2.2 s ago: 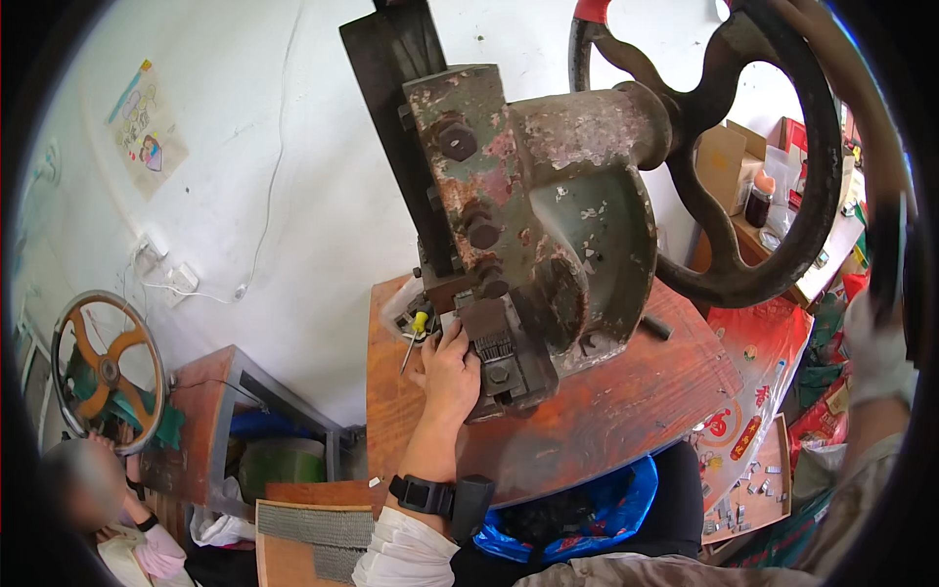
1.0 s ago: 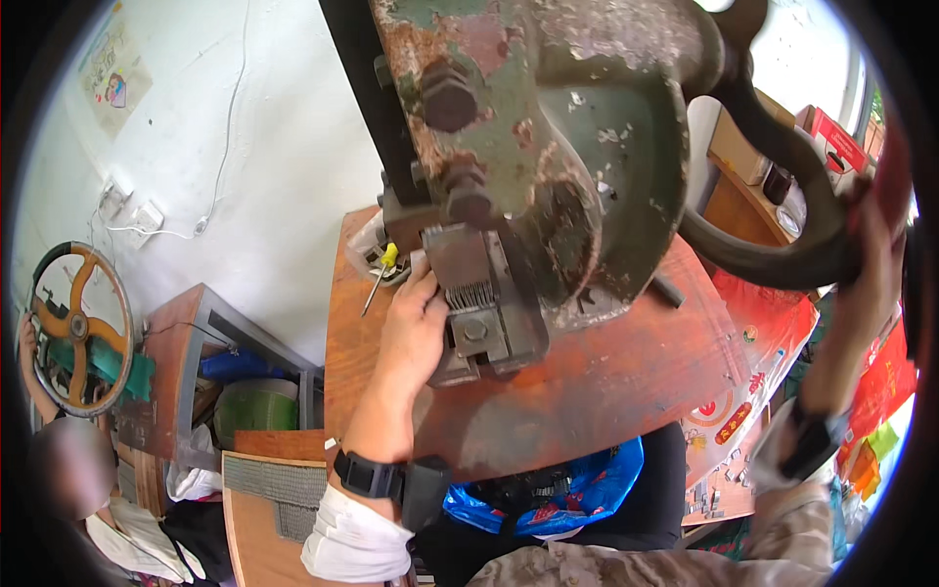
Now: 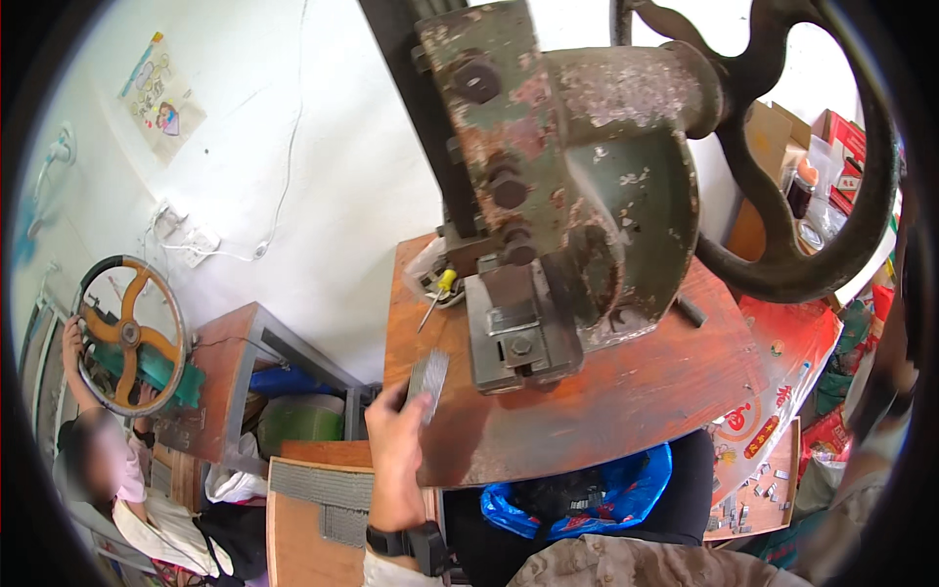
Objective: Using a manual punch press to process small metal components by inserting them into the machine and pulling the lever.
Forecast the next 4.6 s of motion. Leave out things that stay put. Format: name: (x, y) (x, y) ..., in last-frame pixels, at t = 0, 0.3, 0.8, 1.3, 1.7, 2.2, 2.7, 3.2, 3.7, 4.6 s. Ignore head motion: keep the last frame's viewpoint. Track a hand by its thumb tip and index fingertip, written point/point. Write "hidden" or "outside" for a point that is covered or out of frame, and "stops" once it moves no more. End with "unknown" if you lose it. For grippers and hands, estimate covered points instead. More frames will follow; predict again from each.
stack of small grey metal strips: (428, 382) (468, 442) (477, 440) (428, 483) (537, 515) hidden hidden hidden hidden hidden
stack of small grey metal strips: hidden hidden hidden hidden hidden (332, 536) (328, 535) (322, 529) (434, 351) (484, 326)
left hand: (422, 399)/(411, 385) (473, 461)/(447, 433) (493, 445)/(448, 425) (382, 467)/(434, 460) (510, 501)/(536, 502) (316, 531)/(300, 532) (334, 538)/(321, 526) (323, 537)/(314, 530) (436, 363)/(423, 353) (459, 323)/(461, 300)

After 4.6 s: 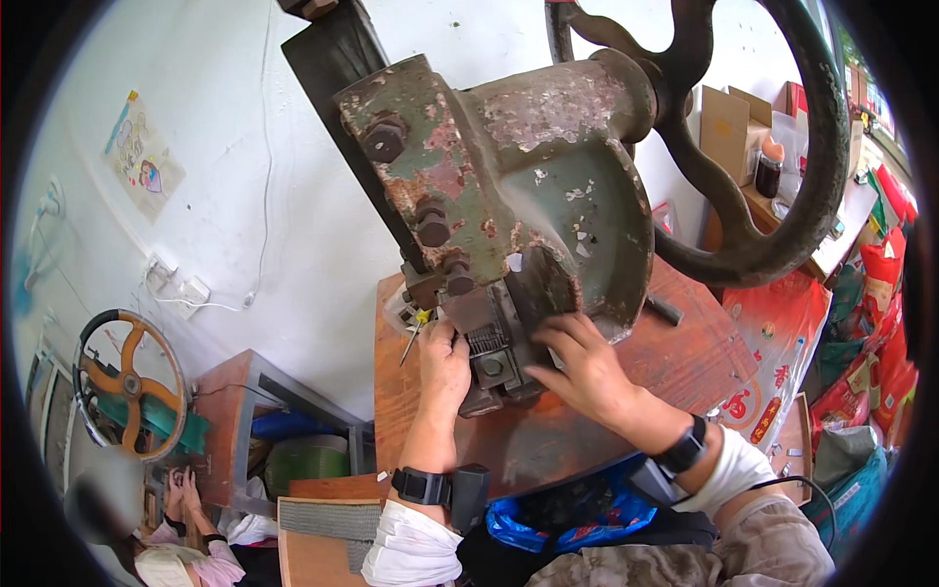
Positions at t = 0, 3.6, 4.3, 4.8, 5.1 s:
stack of small grey metal strips: (484, 340) (470, 456) (461, 438) (444, 467) (469, 509)
left hand: (459, 339)/(459, 317) (476, 471)/(446, 446) (471, 459)/(444, 430) (426, 457)/(437, 443) (426, 494)/(479, 482)
right hand: (534, 376)/(540, 340) (711, 307)/(708, 295) (642, 395)/(641, 380) stops

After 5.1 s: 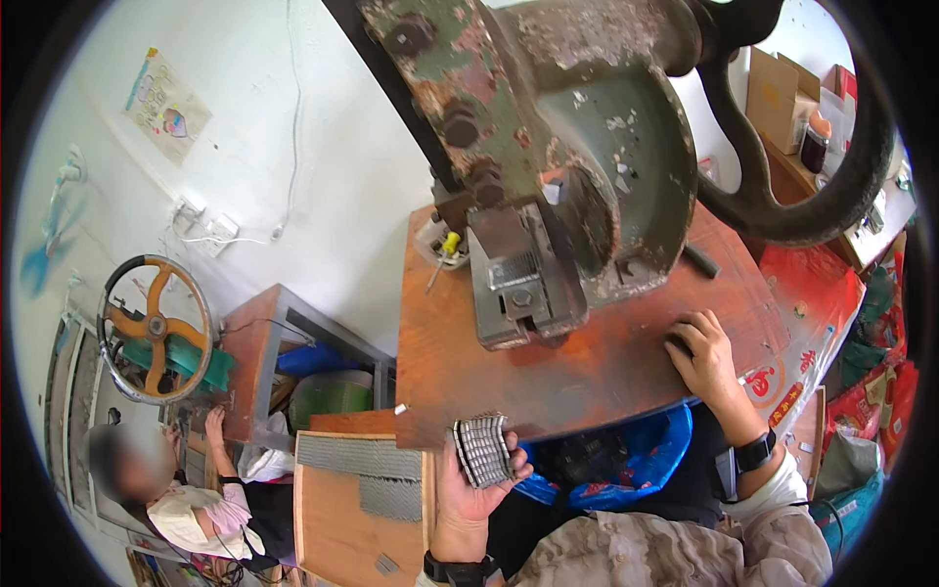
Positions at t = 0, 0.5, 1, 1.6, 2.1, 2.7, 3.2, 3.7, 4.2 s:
stack of small grey metal strips: (483, 449) (578, 463) hidden hidden hidden hidden hidden hidden hidden
stack of small grey metal strips: hidden hidden (376, 492) (373, 489) (357, 482) (497, 279) (502, 277) (510, 269) (518, 264)
left hand: (441, 430)/(496, 421) (566, 471)/(549, 449) (376, 495)/(366, 486) (377, 498)/(364, 482) (361, 480)/(356, 468) (508, 253)/(486, 247) (479, 276)/(481, 250) (487, 274)/(492, 245) (491, 277)/(497, 245)

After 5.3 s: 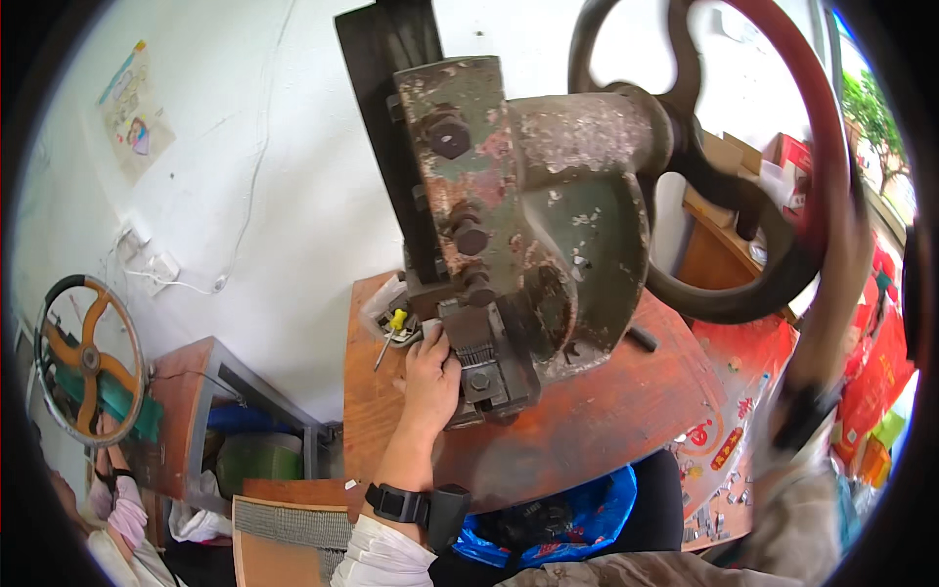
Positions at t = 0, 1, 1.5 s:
left hand: (448, 359)/(451, 329) (472, 359)/(476, 325) (481, 341)/(459, 330)

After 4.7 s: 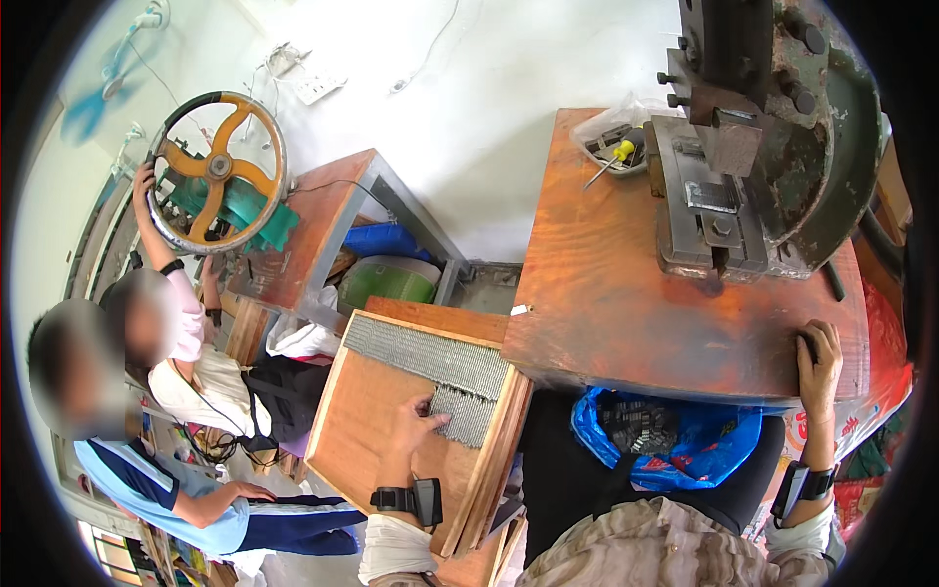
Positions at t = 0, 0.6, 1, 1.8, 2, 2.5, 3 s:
stack of small grey metal strips: (442, 408) (438, 405) (433, 405) (671, 193) (694, 210) (688, 204) (696, 198)
left hand: (448, 418)/(433, 397) (443, 414)/(430, 393) (436, 417)/(422, 396) (683, 209)/(655, 189) (710, 186)/(683, 169) (675, 190)/(674, 166) (667, 193)/(675, 166)
right hand: (805, 343)/(807, 333) (805, 343)/(807, 334) (804, 343)/(806, 331) (789, 349)/(794, 338) (786, 350)/(791, 339) (789, 348)/(795, 335) (689, 219)/(724, 163)

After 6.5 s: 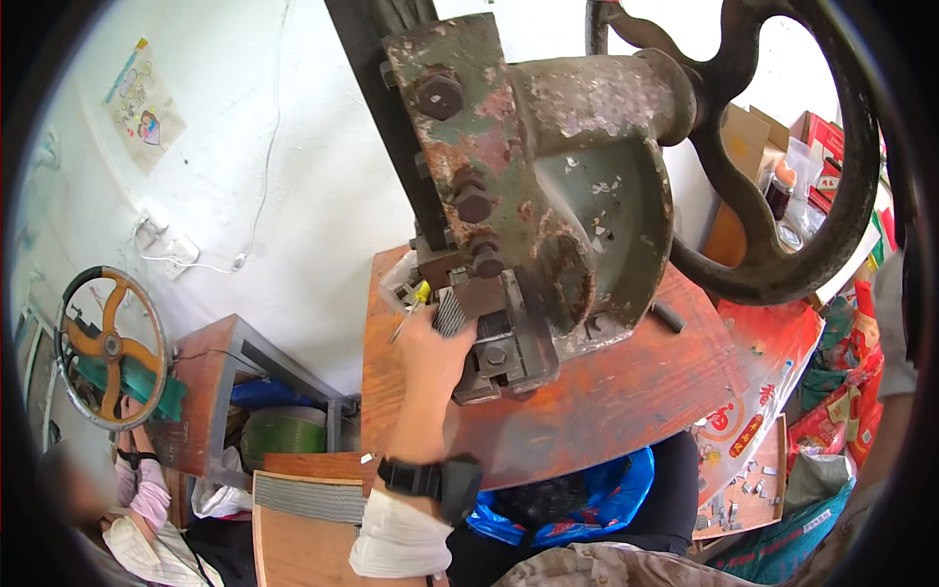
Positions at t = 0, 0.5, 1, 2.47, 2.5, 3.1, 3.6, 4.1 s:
stack of small grey metal strips: (450, 313) (474, 439) (456, 434) hidden hidden hidden hidden hidden
stack of small grey metal strips: hidden hidden hidden (369, 540) (369, 539) (364, 541) (433, 355) (482, 329)
left hand: (474, 331)/(446, 314) (481, 461)/(446, 432) (476, 434)/(441, 424) (376, 545)/(361, 532) (377, 545)/(362, 531) (366, 543)/(354, 531) (433, 360)/(426, 352) (483, 313)/(473, 296)

